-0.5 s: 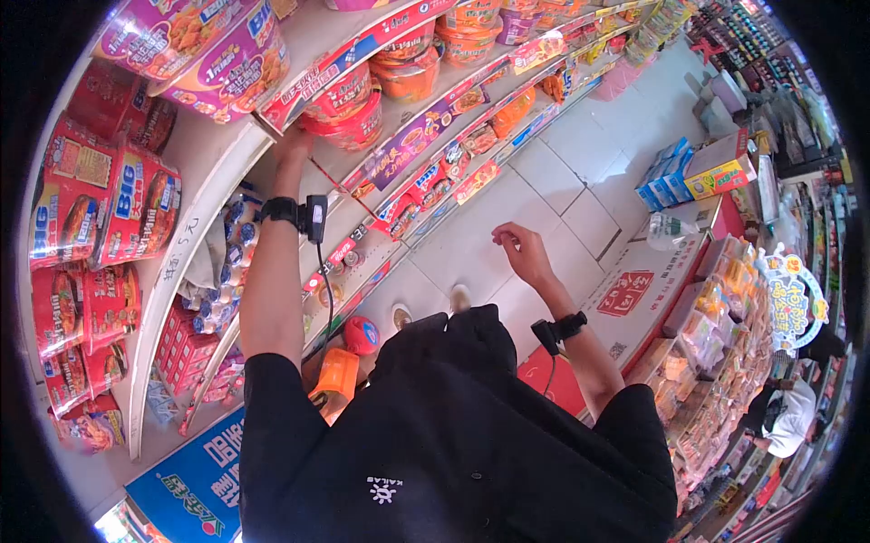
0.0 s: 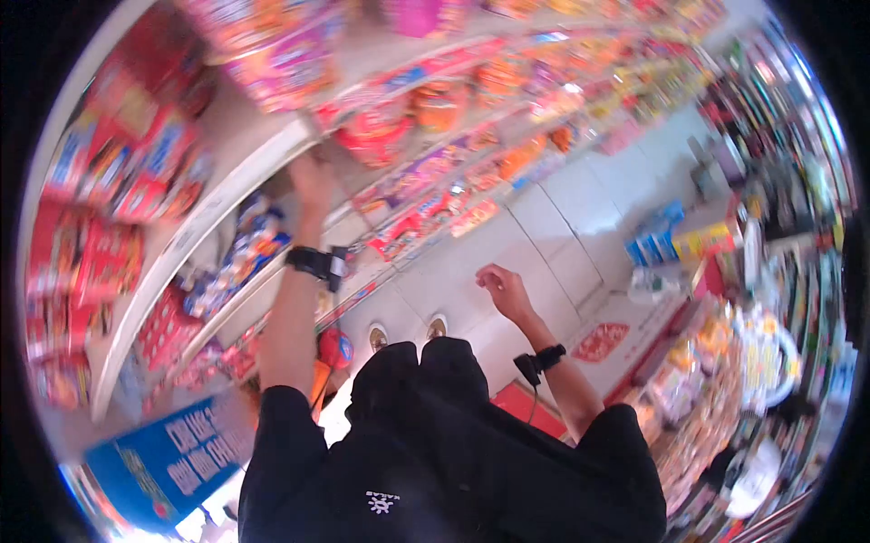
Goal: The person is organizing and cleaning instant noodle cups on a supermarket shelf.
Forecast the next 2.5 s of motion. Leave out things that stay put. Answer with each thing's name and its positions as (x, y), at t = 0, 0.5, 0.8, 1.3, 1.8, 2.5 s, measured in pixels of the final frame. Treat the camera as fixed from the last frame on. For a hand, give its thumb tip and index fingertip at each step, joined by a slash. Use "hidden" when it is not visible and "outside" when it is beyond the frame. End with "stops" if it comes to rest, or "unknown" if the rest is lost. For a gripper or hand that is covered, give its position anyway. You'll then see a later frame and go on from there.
stack of two red instant noodle cups: (68, 326) (68, 326) (68, 326) (58, 319) (59, 312) (58, 311)
stack of two red BIG instant noodle cups: (147, 174) (147, 174) (147, 174) (128, 141) (135, 142) (148, 147)
left hand: (320, 154)/(315, 137) (256, 324)/(249, 310) (152, 379)/(128, 379) (85, 340)/(50, 345) (85, 333)/(53, 342) (86, 331)/(55, 344)
right hand: (487, 277)/(480, 276) (338, 294)/(330, 287) (192, 324)/(189, 307) (114, 232)/(135, 115) (93, 208)/(129, 99) (128, 222)/(139, 99)

